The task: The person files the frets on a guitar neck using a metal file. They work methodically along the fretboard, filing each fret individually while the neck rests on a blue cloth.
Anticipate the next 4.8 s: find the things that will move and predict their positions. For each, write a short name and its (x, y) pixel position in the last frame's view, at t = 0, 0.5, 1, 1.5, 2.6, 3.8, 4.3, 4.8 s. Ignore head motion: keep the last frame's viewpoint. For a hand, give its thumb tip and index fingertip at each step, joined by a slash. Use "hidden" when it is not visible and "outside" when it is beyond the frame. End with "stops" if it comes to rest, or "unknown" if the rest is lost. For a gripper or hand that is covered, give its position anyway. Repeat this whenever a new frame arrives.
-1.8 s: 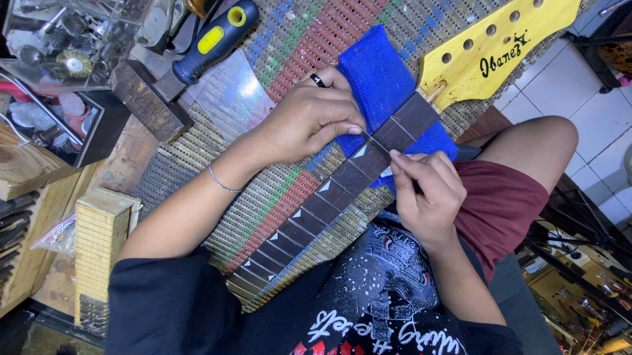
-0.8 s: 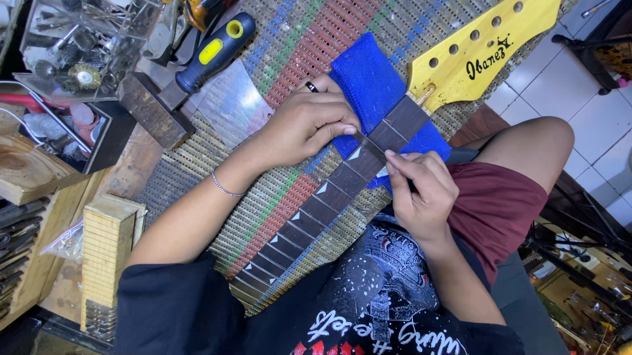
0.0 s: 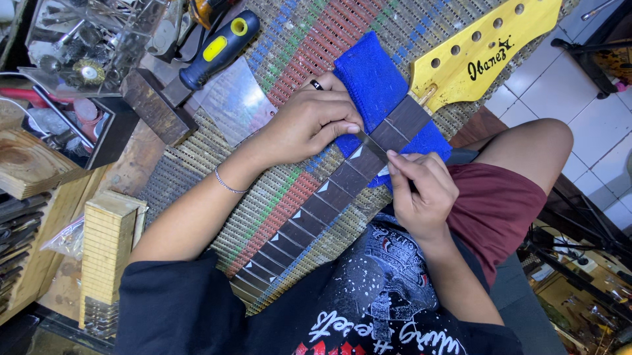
thin flat metal file: (374, 147) (369, 149) (371, 148) (379, 145) (413, 153) (374, 148) stops
left hand: (361, 128)/(358, 131) (361, 131)/(350, 136) (360, 132)/(350, 138) (366, 128)/(364, 128) (380, 141)/(384, 87) (361, 138)/(361, 134) (359, 136)/(357, 136) (362, 140)/(362, 137)
right hand: (390, 161)/(387, 155) (388, 162)/(384, 156) (387, 162)/(384, 156) (403, 162)/(399, 152) (459, 199)/(461, 183) (388, 163)/(387, 161) stops

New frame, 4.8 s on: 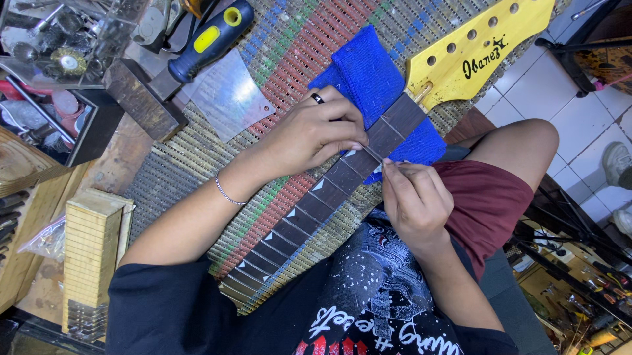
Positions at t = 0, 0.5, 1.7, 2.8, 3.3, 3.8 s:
left hand: (363, 143)/(363, 141) (360, 141)/(359, 144) (345, 139)/(354, 149) (352, 141)/(349, 144) (353, 136)/(345, 141) (355, 135)/(346, 142)
right hand: (386, 163)/(384, 163) (391, 165)/(387, 166) (385, 179)/(394, 160) (385, 171)/(396, 170) stops

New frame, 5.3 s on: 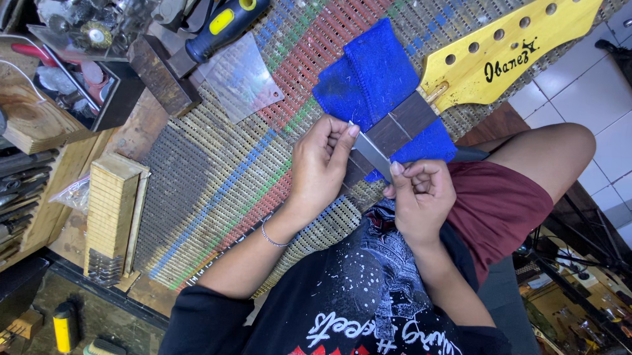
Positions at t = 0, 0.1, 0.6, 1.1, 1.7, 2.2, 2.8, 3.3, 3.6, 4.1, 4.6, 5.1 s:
thin flat metal file: (372, 153) (372, 153) (371, 155) (373, 157) (374, 155) (377, 155) (375, 157) (389, 185) (372, 150) (377, 150) (376, 149) (372, 158)
left hand: (354, 126)/(351, 138) (354, 126)/(352, 139) (355, 125)/(351, 138) (352, 126)/(350, 139) (357, 125)/(353, 138) (357, 125)/(353, 138) (357, 125)/(353, 139) (345, 127)/(347, 137) (351, 137)/(369, 114) (366, 137)/(369, 135) (358, 133)/(362, 138) (356, 137)/(362, 141)
right hand: (397, 163)/(408, 172) (397, 165)/(407, 172) (394, 165)/(404, 173) (396, 165)/(407, 174) (397, 165)/(407, 173) (401, 164)/(410, 172) (401, 165)/(409, 173) (380, 180)/(383, 171) (391, 171)/(393, 169) (395, 165)/(397, 164) (390, 167)/(392, 165) (390, 170)/(392, 168)

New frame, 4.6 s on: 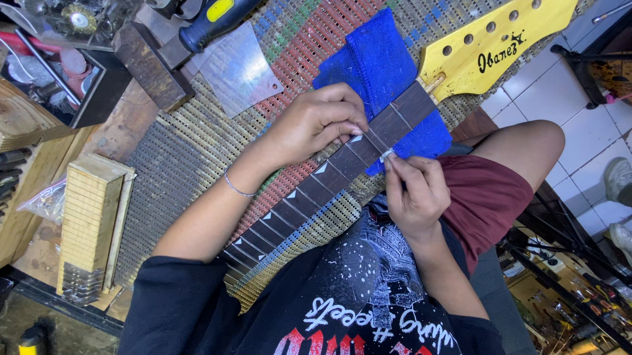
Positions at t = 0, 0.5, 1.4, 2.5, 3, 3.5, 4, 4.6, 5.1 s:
thin flat metal file: (377, 141) (374, 150) (377, 143) (378, 139) (377, 142) (378, 142) (367, 155) (357, 160) (359, 153)
left hand: (361, 125)/(365, 130) (359, 129)/(365, 133) (359, 125)/(366, 130) (360, 121)/(368, 126) (360, 122)/(367, 130) (359, 123)/(366, 131) (351, 130)/(360, 136) (340, 142)/(345, 144) (342, 138)/(349, 141)
right hand: (390, 159)/(392, 158) (390, 162)/(391, 161) (392, 158)/(393, 156) (395, 153)/(395, 152) (395, 157)/(395, 155) (394, 158)/(394, 157) (385, 165)/(384, 164) (376, 169)/(376, 168) (377, 166)/(376, 167)

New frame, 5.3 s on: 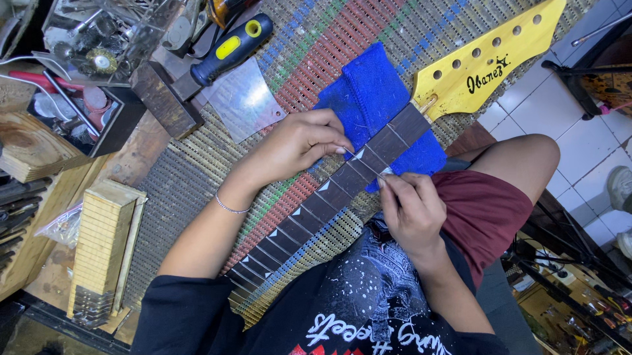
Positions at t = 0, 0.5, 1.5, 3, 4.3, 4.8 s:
left hand: (346, 153)/(351, 155) (347, 152)/(351, 155) (351, 148)/(353, 151) (355, 153)/(359, 156) (353, 152)/(356, 155) (355, 139)/(359, 140)

